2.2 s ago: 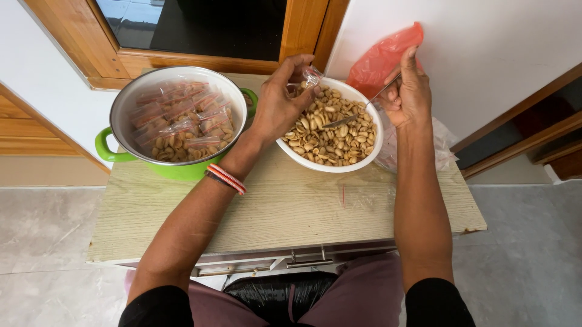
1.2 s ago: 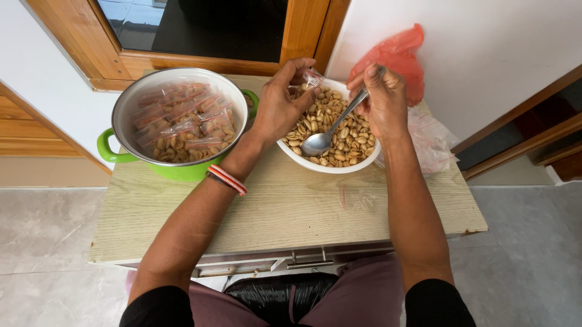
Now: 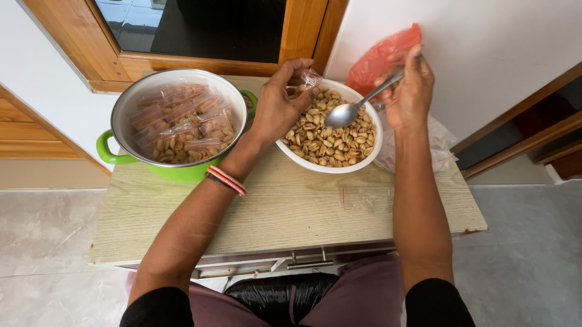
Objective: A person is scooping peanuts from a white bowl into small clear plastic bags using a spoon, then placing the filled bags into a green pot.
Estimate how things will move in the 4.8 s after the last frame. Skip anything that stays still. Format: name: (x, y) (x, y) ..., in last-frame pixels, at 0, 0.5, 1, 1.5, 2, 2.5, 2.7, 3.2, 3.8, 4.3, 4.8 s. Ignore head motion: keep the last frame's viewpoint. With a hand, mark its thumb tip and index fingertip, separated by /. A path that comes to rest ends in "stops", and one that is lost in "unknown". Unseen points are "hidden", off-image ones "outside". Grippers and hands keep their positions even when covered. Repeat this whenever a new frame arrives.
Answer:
metal spoon: (367, 98) (369, 107) (352, 93) (381, 74) (344, 54) hidden hidden (364, 75) (356, 95) (354, 101) (332, 103)
left hand: (317, 90)/(311, 64) (319, 91)/(312, 65) (320, 92)/(314, 65) (319, 94)/(314, 64) (320, 101)/(317, 66) (319, 99)/(315, 63) (321, 98)/(317, 63) (321, 96)/(318, 62) (318, 95)/(318, 61) (308, 89)/(313, 58) (291, 86)/(309, 58)
right hand: (419, 49)/(392, 57) (408, 54)/(399, 73) (375, 64)/(370, 75) (431, 34)/(418, 46) (404, 13)/(388, 30) (406, 8)/(392, 21) (424, 18)/(409, 30) (416, 52)/(402, 58) (392, 67)/(380, 74) (373, 88)/(372, 87) (369, 75)/(370, 69)

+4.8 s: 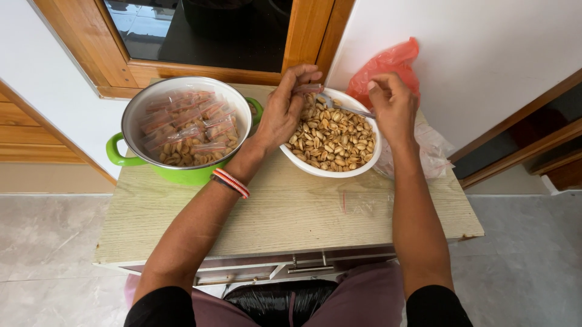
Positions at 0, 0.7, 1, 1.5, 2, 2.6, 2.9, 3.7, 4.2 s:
small clear zip bag of peanuts: (307, 96) (316, 92) (319, 90) (325, 88) (325, 86) (318, 92) (318, 94) stops
left hand: (296, 94)/(314, 67) (323, 103)/(320, 72) (317, 99)/(316, 69) (321, 102)/(318, 75) (320, 99)/(313, 72) (319, 97)/(310, 69) (317, 96)/(312, 71) (316, 94)/(310, 72) (315, 92)/(307, 71)
right hand: (371, 84)/(371, 79) (328, 84)/(330, 81) (327, 85)/(330, 77) (329, 91)/(334, 75) (319, 101)/(327, 73) (326, 90)/(326, 85) (326, 93)/(325, 88) (326, 93)/(327, 92) (318, 107)/(319, 84)

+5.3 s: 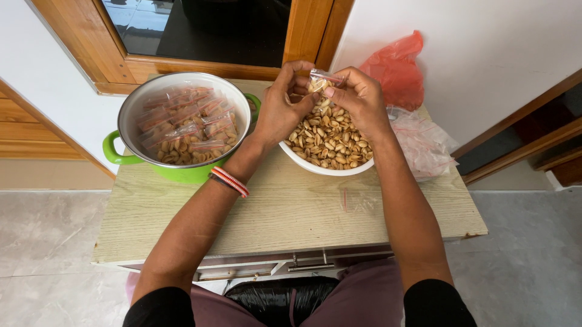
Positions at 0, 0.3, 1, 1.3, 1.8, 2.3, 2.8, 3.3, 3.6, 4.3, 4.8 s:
right hand: (325, 90)/(328, 85) (325, 90)/(323, 87) (321, 94)/(323, 87) (319, 99)/(322, 83) (324, 95)/(330, 76) (327, 89)/(332, 69) (322, 96)/(329, 68) (324, 93)/(330, 68) (329, 89)/(334, 67) (327, 89)/(330, 70) (326, 94)/(331, 71)

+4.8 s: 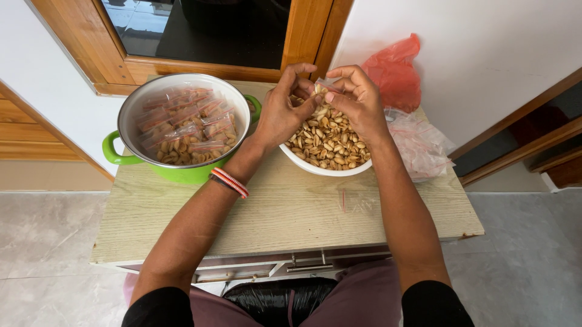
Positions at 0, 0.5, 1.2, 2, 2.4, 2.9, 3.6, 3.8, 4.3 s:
left hand: (318, 98)/(313, 69) (312, 96)/(313, 69) (310, 96)/(311, 72) (311, 98)/(313, 75) (313, 100)/(316, 77) (319, 103)/(318, 74) (317, 102)/(317, 75) (316, 101)/(317, 75) (318, 104)/(320, 84)
right hand: (325, 95)/(330, 73) (324, 99)/(329, 73) (324, 101)/(326, 74) (323, 97)/(322, 88) (318, 105)/(320, 93) (323, 95)/(328, 88) (319, 99)/(321, 92) (319, 99)/(322, 92) (324, 93)/(328, 89)

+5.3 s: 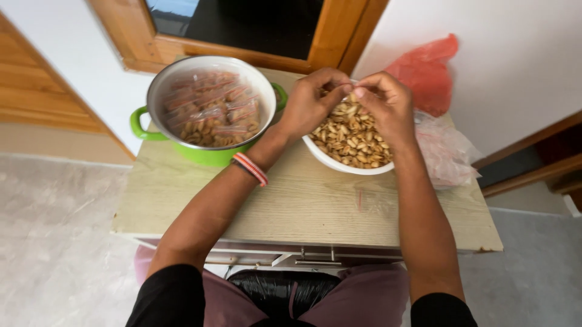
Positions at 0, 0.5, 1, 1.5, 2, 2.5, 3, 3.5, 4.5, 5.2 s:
small clear zip bag of peanuts: (349, 98) (359, 96) (182, 111) (188, 119) hidden hidden hidden hidden hidden hidden
left hand: (352, 86)/(350, 81) (352, 89)/(351, 88) (179, 100)/(177, 97) (189, 133)/(188, 128) (241, 129)/(237, 130) (248, 108)/(249, 112) (259, 123)/(258, 118) (208, 119)/(234, 108) (216, 134)/(223, 130) (242, 132)/(241, 130)
right hand: (356, 92)/(358, 85) (391, 73)/(377, 70) (384, 74)/(371, 74) (382, 77)/(369, 75) (381, 76)/(369, 75) (377, 77)/(365, 76) (376, 79)/(363, 77) stops

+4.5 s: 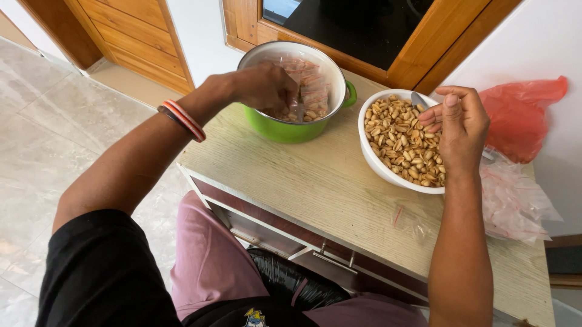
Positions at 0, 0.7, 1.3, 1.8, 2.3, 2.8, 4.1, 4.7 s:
left hand: (282, 111)/(288, 110) (304, 117)/(303, 115) (308, 96)/(309, 94) (298, 100)/(302, 106) (306, 104)/(312, 98) (317, 122)/(317, 127) (470, 93)/(480, 92) (436, 107)/(445, 104)
right hand: (451, 94)/(437, 93) (447, 95)/(435, 94) (444, 97)/(434, 95) (444, 96)/(434, 95) (447, 96)/(434, 95) (451, 97)/(435, 94) (481, 189)/(481, 165) (530, 162)/(533, 162)

